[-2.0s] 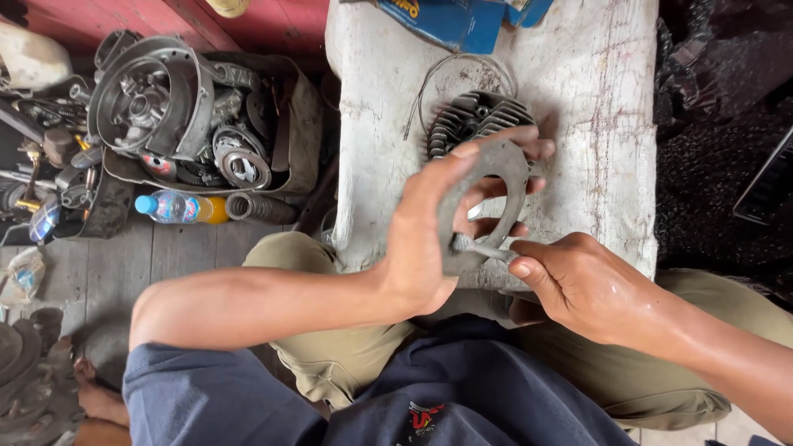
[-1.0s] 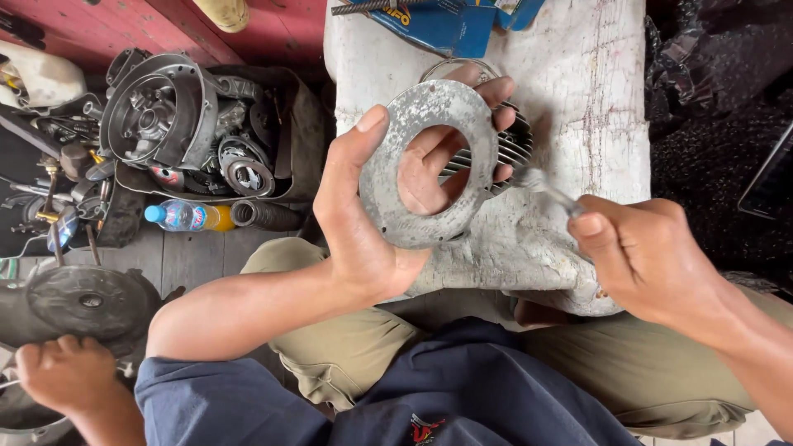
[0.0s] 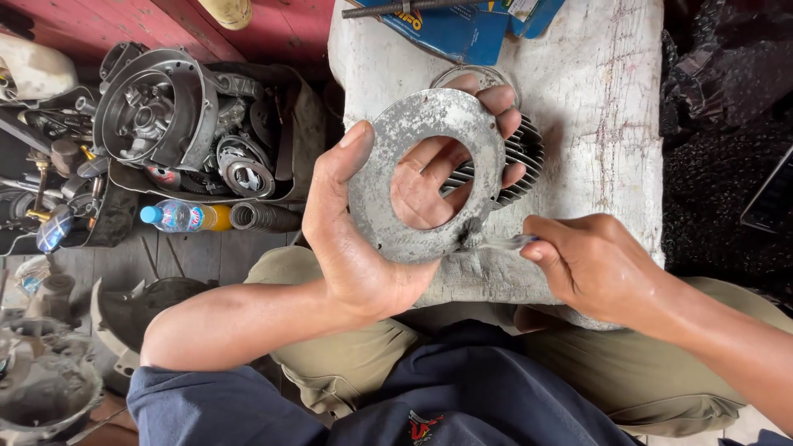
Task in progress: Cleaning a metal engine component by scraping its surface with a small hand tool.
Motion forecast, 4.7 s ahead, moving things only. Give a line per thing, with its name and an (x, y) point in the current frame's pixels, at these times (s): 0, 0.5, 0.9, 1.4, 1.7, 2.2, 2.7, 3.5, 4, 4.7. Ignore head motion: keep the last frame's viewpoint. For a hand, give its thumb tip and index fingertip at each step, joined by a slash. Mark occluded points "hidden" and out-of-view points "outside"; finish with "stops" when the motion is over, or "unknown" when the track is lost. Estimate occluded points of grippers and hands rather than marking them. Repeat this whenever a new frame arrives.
flat grey metal ring plate: (426, 176) (455, 199) (473, 206) (497, 227) (478, 214) (452, 208) (464, 201) (470, 210) (497, 234) (467, 209)
clear-handled toothbrush: (508, 243) (529, 218) (564, 174) (541, 207) (549, 196) (503, 267) (538, 181) (473, 279) (527, 202) (476, 276)
left hand: (360, 127)/(484, 97) (407, 172)/(518, 114) (440, 153)/(535, 135) (506, 182)/(556, 180) (475, 171)/(537, 146) (418, 158)/(501, 128) (441, 157)/(511, 129) (448, 166)/(512, 140) (481, 159)/(553, 180) (442, 147)/(525, 148)
right hand: (530, 249)/(544, 256) (559, 225)/(571, 218) (595, 185)/(609, 204) (566, 220)/(573, 231) (577, 212)/(599, 240) (532, 281)/(540, 282) (562, 197)/(588, 234) (503, 288)/(530, 297) (558, 221)/(560, 222) (506, 286)/(518, 276)

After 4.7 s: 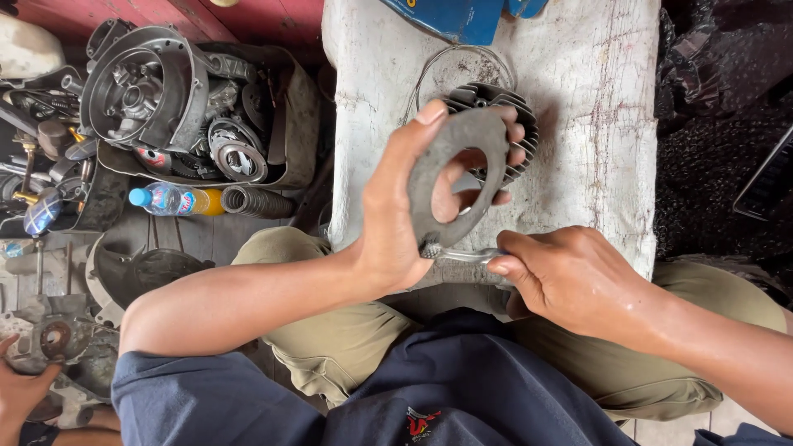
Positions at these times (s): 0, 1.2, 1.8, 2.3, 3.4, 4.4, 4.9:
flat grey metal ring plate: (458, 180) (485, 203) (503, 217) (488, 205) (493, 212) (491, 196) (492, 199)
clear-handled toothbrush: (468, 256) (593, 155) (529, 268) (541, 217) (515, 231) (534, 189) (535, 186)
left hand: (433, 112)/(518, 118) (453, 127)/(545, 143) (487, 185)/(548, 167) (463, 146)/(540, 163) (468, 168)/(538, 150) (475, 150)/(542, 135) (473, 158)/(542, 138)
right hand: (498, 266)/(510, 257) (598, 185)/(616, 236) (552, 269)/(537, 265) (568, 234)/(574, 245) (538, 246)/(509, 241) (554, 210)/(583, 251) (552, 211)/(562, 257)

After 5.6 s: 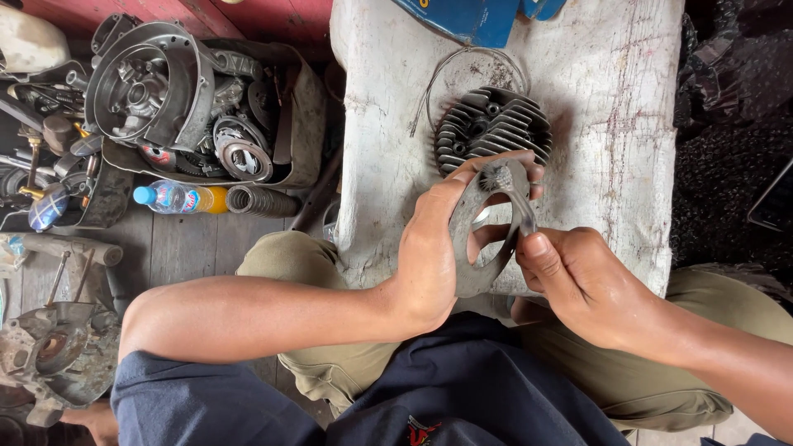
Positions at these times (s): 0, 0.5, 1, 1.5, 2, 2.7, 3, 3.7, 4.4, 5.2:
flat grey metal ring plate: (489, 228) (480, 216) (488, 222) (485, 213) (473, 204) (460, 202) (457, 195) (476, 207) (491, 218) (466, 190)
clear-handled toothbrush: (520, 207) (497, 257) (506, 252) (486, 268) (491, 259) (502, 259) (550, 222) (499, 272) (509, 260) (534, 239)
left hand: (470, 172)/(532, 163) (455, 173)/(521, 142) (466, 179)/(527, 149) (463, 168)/(528, 143) (445, 154)/(520, 124) (424, 135)/(512, 123) (415, 128)/(507, 114) (453, 153)/(524, 136) (478, 165)/(533, 164) (439, 135)/(517, 115)
right hand: (529, 237)/(548, 287) (510, 290)/(535, 333) (517, 281)/(531, 334) (509, 297)/(534, 341) (511, 284)/(530, 326) (520, 275)/(536, 289) (571, 242)/(609, 262) (516, 285)/(538, 294) (523, 275)/(546, 282) (552, 250)/(568, 260)

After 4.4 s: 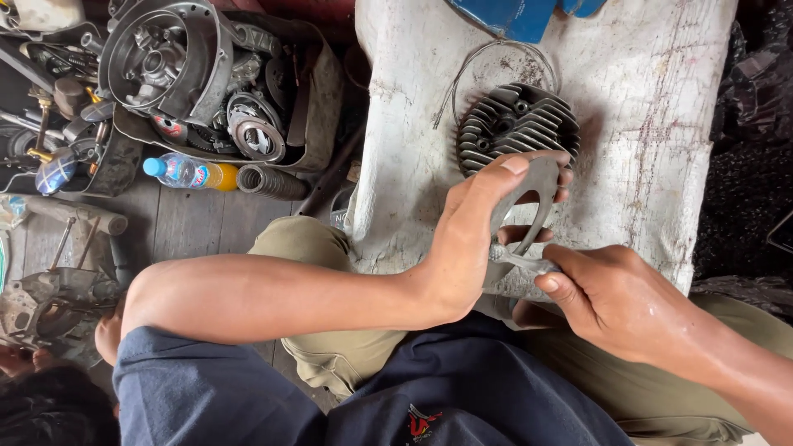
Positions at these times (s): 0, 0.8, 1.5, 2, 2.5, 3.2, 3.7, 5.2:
flat grey metal ring plate: (523, 219) (504, 189) (528, 230) (535, 224) (519, 198) (503, 174) (508, 181) (497, 183)
clear-handled toothbrush: (528, 263) (555, 243) (587, 204) (567, 230) (519, 273) (535, 249) (551, 248) (543, 247)
left hand: (517, 163)/(572, 166) (483, 129)/(564, 113) (539, 165)/(600, 176) (543, 158)/(607, 182) (511, 134)/(584, 132) (477, 110)/(565, 94) (483, 117)/(569, 106) (453, 119)/(554, 92)
right hand: (543, 279)/(564, 288) (574, 255)/(588, 267) (604, 224)/(625, 257) (588, 245)/(596, 274) (542, 288)/(560, 300) (555, 264)/(563, 276) (573, 267)/(588, 275) (558, 265)/(567, 283)

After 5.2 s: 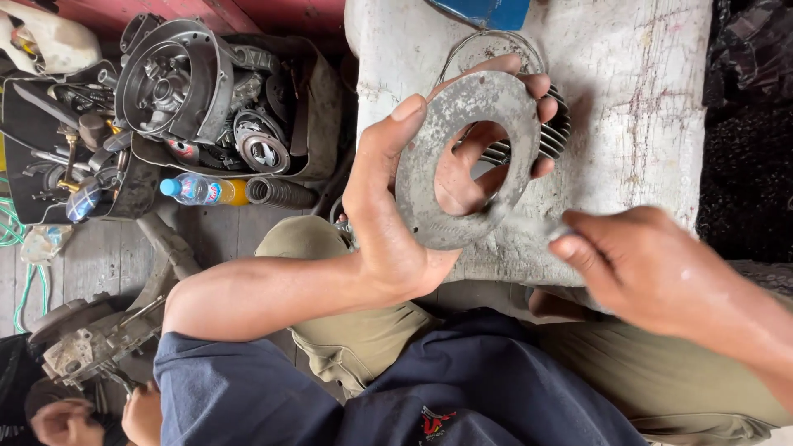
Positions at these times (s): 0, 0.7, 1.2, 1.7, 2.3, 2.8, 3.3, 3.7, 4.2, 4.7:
flat grey metal ring plate: (468, 161) (476, 145) (482, 158) (477, 163) (456, 144) (457, 136) (459, 139) (449, 137) (454, 133) (450, 128)
clear-handled toothbrush: (540, 229) (518, 234) (524, 236) (564, 221) (559, 205) (558, 199) (557, 198) (554, 180) (546, 178) (546, 172)
left hand: (417, 103)/(516, 69) (429, 90)/(523, 63) (446, 106)/(529, 78) (437, 107)/(525, 80) (395, 83)/(499, 51) (397, 85)/(497, 49) (402, 91)/(502, 48) (389, 90)/(492, 47) (398, 86)/(493, 44) (394, 79)/(483, 37)
right hand: (555, 245)/(568, 263) (544, 247)/(569, 253) (544, 247)/(566, 258) (585, 236)/(614, 239) (582, 218)/(599, 219) (578, 215)/(595, 216) (576, 214)/(594, 220) (576, 197)/(606, 214) (563, 196)/(575, 203) (563, 187)/(564, 191)

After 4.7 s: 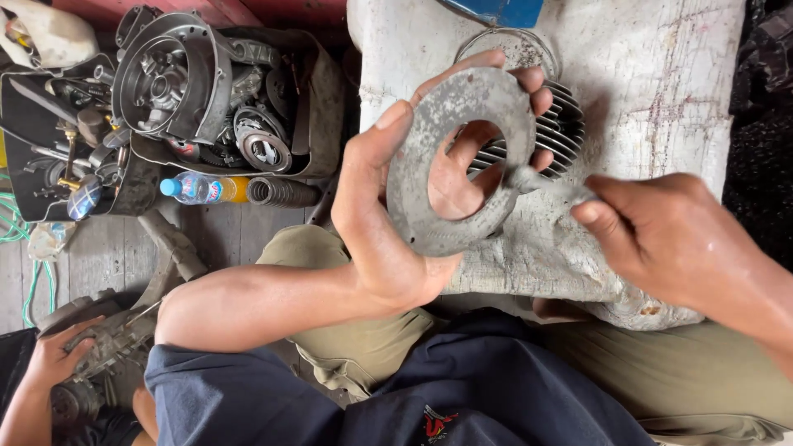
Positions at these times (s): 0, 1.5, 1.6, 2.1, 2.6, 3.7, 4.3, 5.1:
flat grey metal ring plate: (461, 162) (467, 177) (470, 184) (469, 189) (479, 193) (523, 232) (525, 236) (530, 241)
clear-handled toothbrush: (560, 190) (502, 264) (499, 268) (498, 274) (504, 280) (591, 209) (570, 252) (581, 247)
left hand: (401, 111)/(499, 62) (418, 126)/(508, 80) (426, 131)/(514, 83) (424, 135)/(515, 81) (443, 138)/(527, 104) (528, 180)/(590, 163) (544, 180)/(599, 170) (542, 199)/(598, 183)
right hand: (578, 208)/(578, 208) (532, 280)/(563, 278) (526, 280)/(556, 280) (525, 285)/(554, 287) (527, 286)/(544, 282) (609, 210)/(616, 215) (583, 261)/(588, 247) (601, 257)/(598, 243)

